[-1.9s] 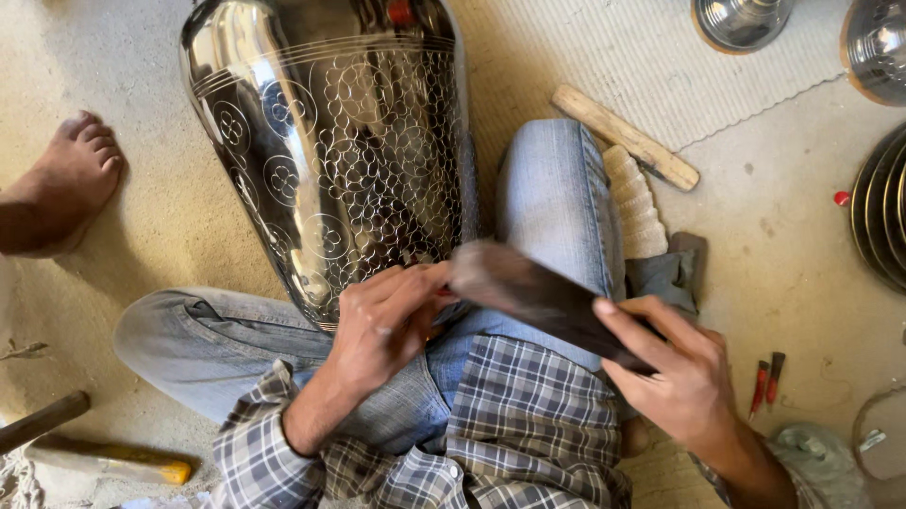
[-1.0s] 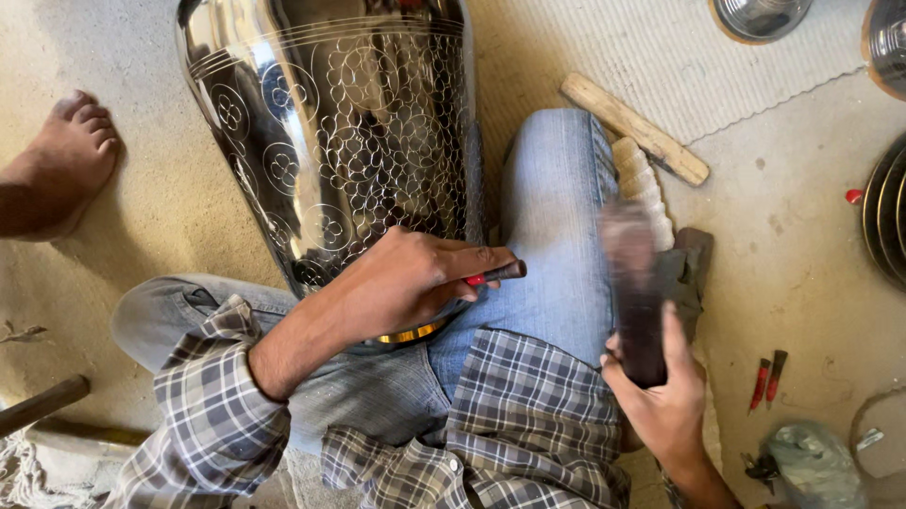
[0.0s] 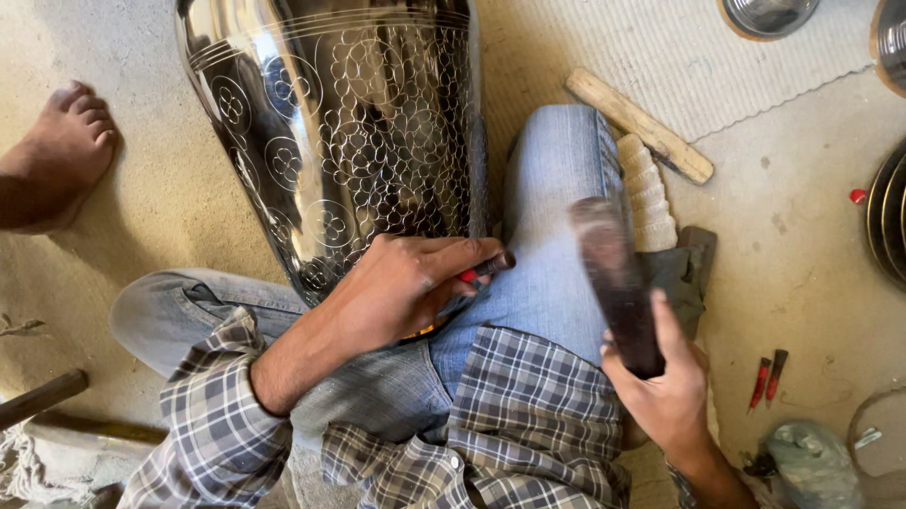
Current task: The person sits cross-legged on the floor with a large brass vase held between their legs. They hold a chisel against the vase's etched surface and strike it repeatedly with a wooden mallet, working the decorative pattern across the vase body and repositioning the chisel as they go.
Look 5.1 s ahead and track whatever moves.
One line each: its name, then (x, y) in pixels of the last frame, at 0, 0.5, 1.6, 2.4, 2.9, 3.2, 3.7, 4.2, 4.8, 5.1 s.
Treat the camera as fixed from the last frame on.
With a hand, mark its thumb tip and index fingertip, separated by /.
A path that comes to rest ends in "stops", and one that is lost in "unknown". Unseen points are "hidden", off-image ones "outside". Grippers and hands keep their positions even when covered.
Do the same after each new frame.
dark wooden mallet: (619, 290) (579, 291) (724, 259) (586, 218) (486, 196) (514, 236) (427, 299) (512, 225) (533, 247) (588, 221)
small chisel with red band: (481, 270) (482, 272) (455, 264) (444, 259) (410, 276) hidden hidden hidden (431, 285) (473, 278)
left hand: (465, 292)/(495, 244) (464, 284)/(493, 256) (454, 281)/(472, 244) (444, 273)/(443, 236) (430, 273)/(421, 252) (417, 278)/(409, 266) (419, 301)/(386, 312) (425, 284)/(409, 271) (447, 279)/(447, 272) (443, 291)/(467, 261)
right hand: (607, 350)/(654, 288) (605, 349)/(626, 283) (640, 316)/(680, 282) (621, 264)/(608, 202) (584, 235)/(514, 165) (583, 218)/(430, 220) (519, 245)/(355, 277) (602, 220)/(444, 221) (605, 251)/(513, 212) (616, 285)/(589, 217)

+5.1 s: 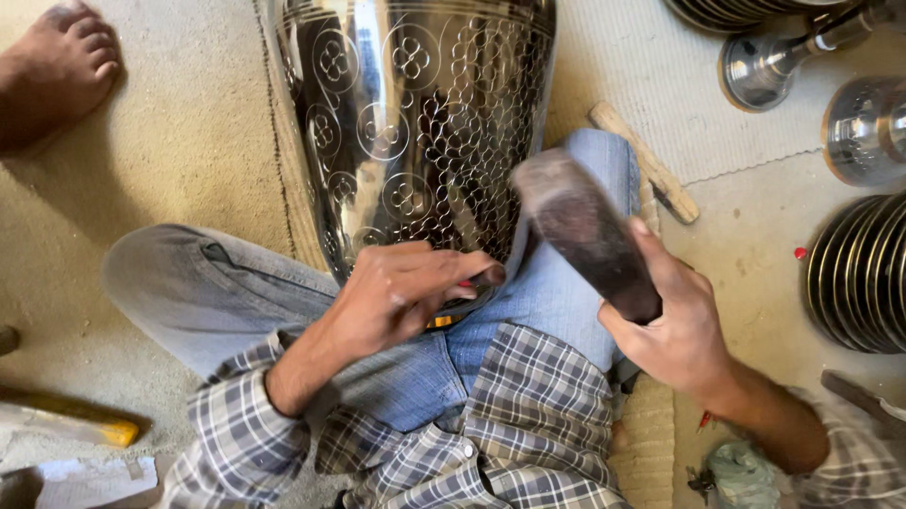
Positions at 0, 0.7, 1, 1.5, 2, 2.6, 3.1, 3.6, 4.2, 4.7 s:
dark wooden mallet: (595, 240) (586, 266) (578, 255) (567, 252) (589, 270) (716, 274) (749, 308) (753, 296) (761, 285) (755, 305)
small chisel with red band: (476, 280) (476, 265) (440, 265) (458, 273) hidden hidden hidden hidden (445, 235) (495, 262)
left hand: (442, 289)/(475, 262) (467, 274)/(496, 245) (448, 279)/(444, 253) (446, 280)/(456, 255) (448, 281)/(455, 265) (419, 453)/(405, 458) (461, 352)/(475, 352) (465, 354)/(482, 362) (447, 254)/(461, 210) (472, 266)/(517, 243)
right hand: (607, 303)/(601, 235) (586, 317)/(618, 257) (610, 282)/(642, 230) (603, 290)/(585, 229) (636, 281)/(590, 234) (609, 290)/(639, 269) (626, 300)/(730, 262) (633, 292)/(743, 255) (631, 305)/(696, 261) (627, 330)/(669, 310)

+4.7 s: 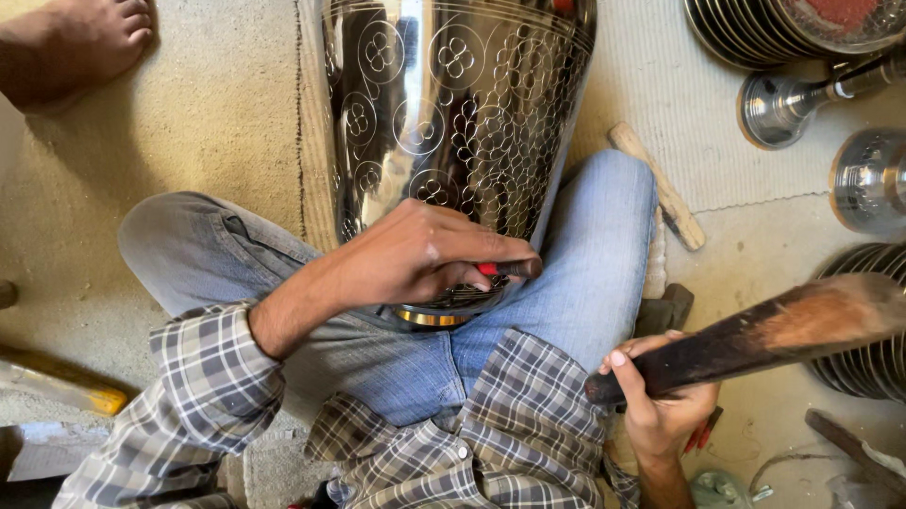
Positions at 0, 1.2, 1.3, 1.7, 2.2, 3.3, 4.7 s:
dark wooden mallet: (750, 339) (640, 350) (683, 365) (757, 388) (655, 336) (735, 348) (757, 165)
small chisel with red band: (501, 269) (521, 297) (525, 305) (526, 306) (525, 285) (325, 274) (531, 76)
left hand: (478, 271)/(526, 253) (498, 303)/(551, 286) (501, 310)/(551, 298) (502, 311)/(558, 304) (504, 300)/(557, 274) (344, 287)/(320, 251) (518, 120)/(555, 30)
right hand: (621, 350)/(665, 336) (618, 349)/(671, 342) (620, 347)/(678, 339) (632, 356)/(701, 351) (623, 352)/(687, 339) (611, 330)/(642, 320) (663, 239)/(752, 169)

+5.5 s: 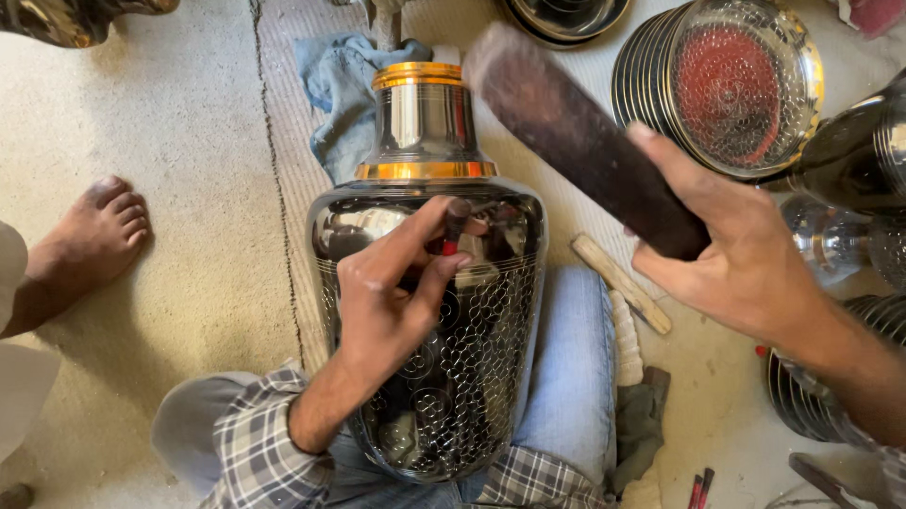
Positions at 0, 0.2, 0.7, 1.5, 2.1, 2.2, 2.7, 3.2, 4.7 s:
dark wooden mallet: (597, 148) (571, 174) (616, 257) (667, 357) (748, 296) (763, 302) (603, 231) (535, 146) (677, 334)
small chisel with red band: (452, 233) (442, 236) (496, 258) (523, 315) (514, 263) (517, 269) (480, 249) (414, 256) (524, 315)
left hand: (457, 256)/(445, 196) (452, 257)/(433, 199) (487, 281)/(514, 232) (487, 322)/(558, 305) (493, 286)/(540, 237) (493, 289)/(540, 244) (465, 267)/(489, 207) (439, 260)/(403, 216) (486, 319)/(555, 298)
right hand: (639, 254)/(618, 151) (656, 245)/(606, 146) (649, 322)/(662, 240) (603, 354)/(648, 329) (654, 336)/(782, 278) (650, 324)/(753, 280) (657, 291)/(662, 196) (669, 207)/(563, 134) (628, 359)/(696, 324)

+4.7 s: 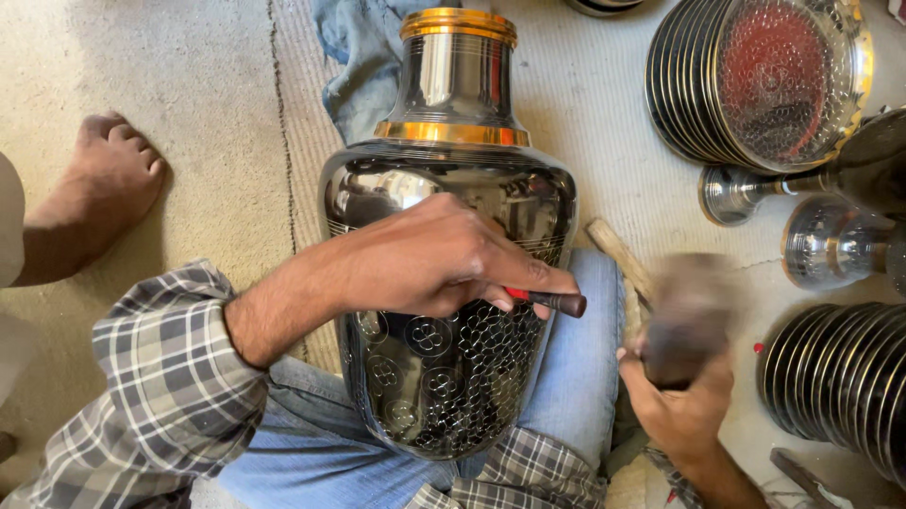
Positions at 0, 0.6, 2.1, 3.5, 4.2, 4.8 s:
dark wooden mallet: (682, 328) (662, 284) (504, 125) (571, 111) (503, 195) (594, 209)
small chisel with red band: (538, 298) (509, 241) (405, 236) (421, 239) (408, 256) (476, 253)
left hand: (497, 299)/(574, 283) (492, 263)/(541, 203) (437, 247)/(395, 200) (439, 256)/(422, 200) (432, 257)/(391, 212) (474, 267)/(491, 220)
right hand: (629, 349)/(704, 319) (649, 323)/(729, 288) (686, 179)/(553, 89) (641, 219)/(606, 59) (649, 221)/(496, 153) (678, 277)/(678, 172)

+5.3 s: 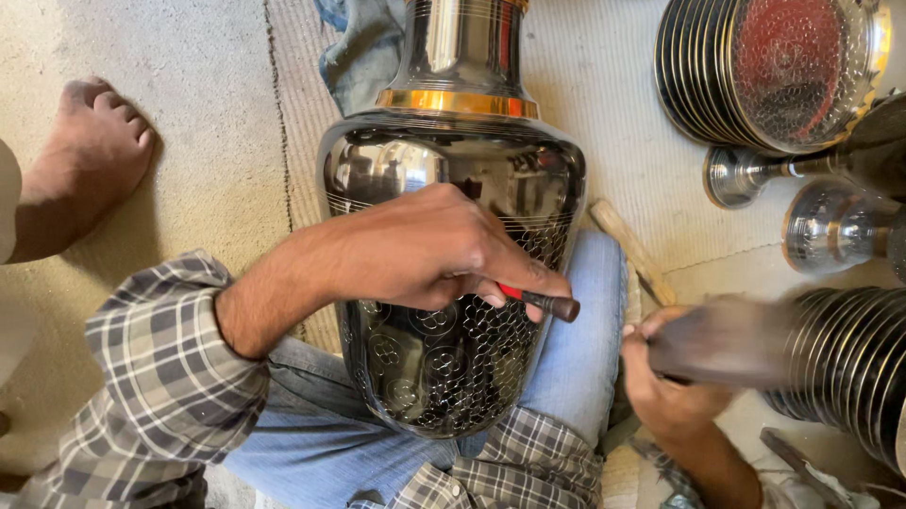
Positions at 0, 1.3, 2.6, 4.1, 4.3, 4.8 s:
dark wooden mallet: (715, 346) (632, 217) (630, 289) (591, 247) (622, 172) (655, 200)
small chisel with red band: (534, 298) (414, 231) (521, 280) (430, 229) (418, 236) (486, 251)
left hand: (482, 292)/(560, 286) (441, 245)/(401, 195) (483, 273)/(549, 260) (457, 245)/(440, 196) (445, 250)/(412, 205) (479, 272)/(499, 225)
right hand: (628, 321)/(704, 304) (645, 264)/(692, 205) (650, 324)/(705, 283) (631, 289)/(646, 242) (648, 247)/(698, 169) (666, 296)/(688, 191)

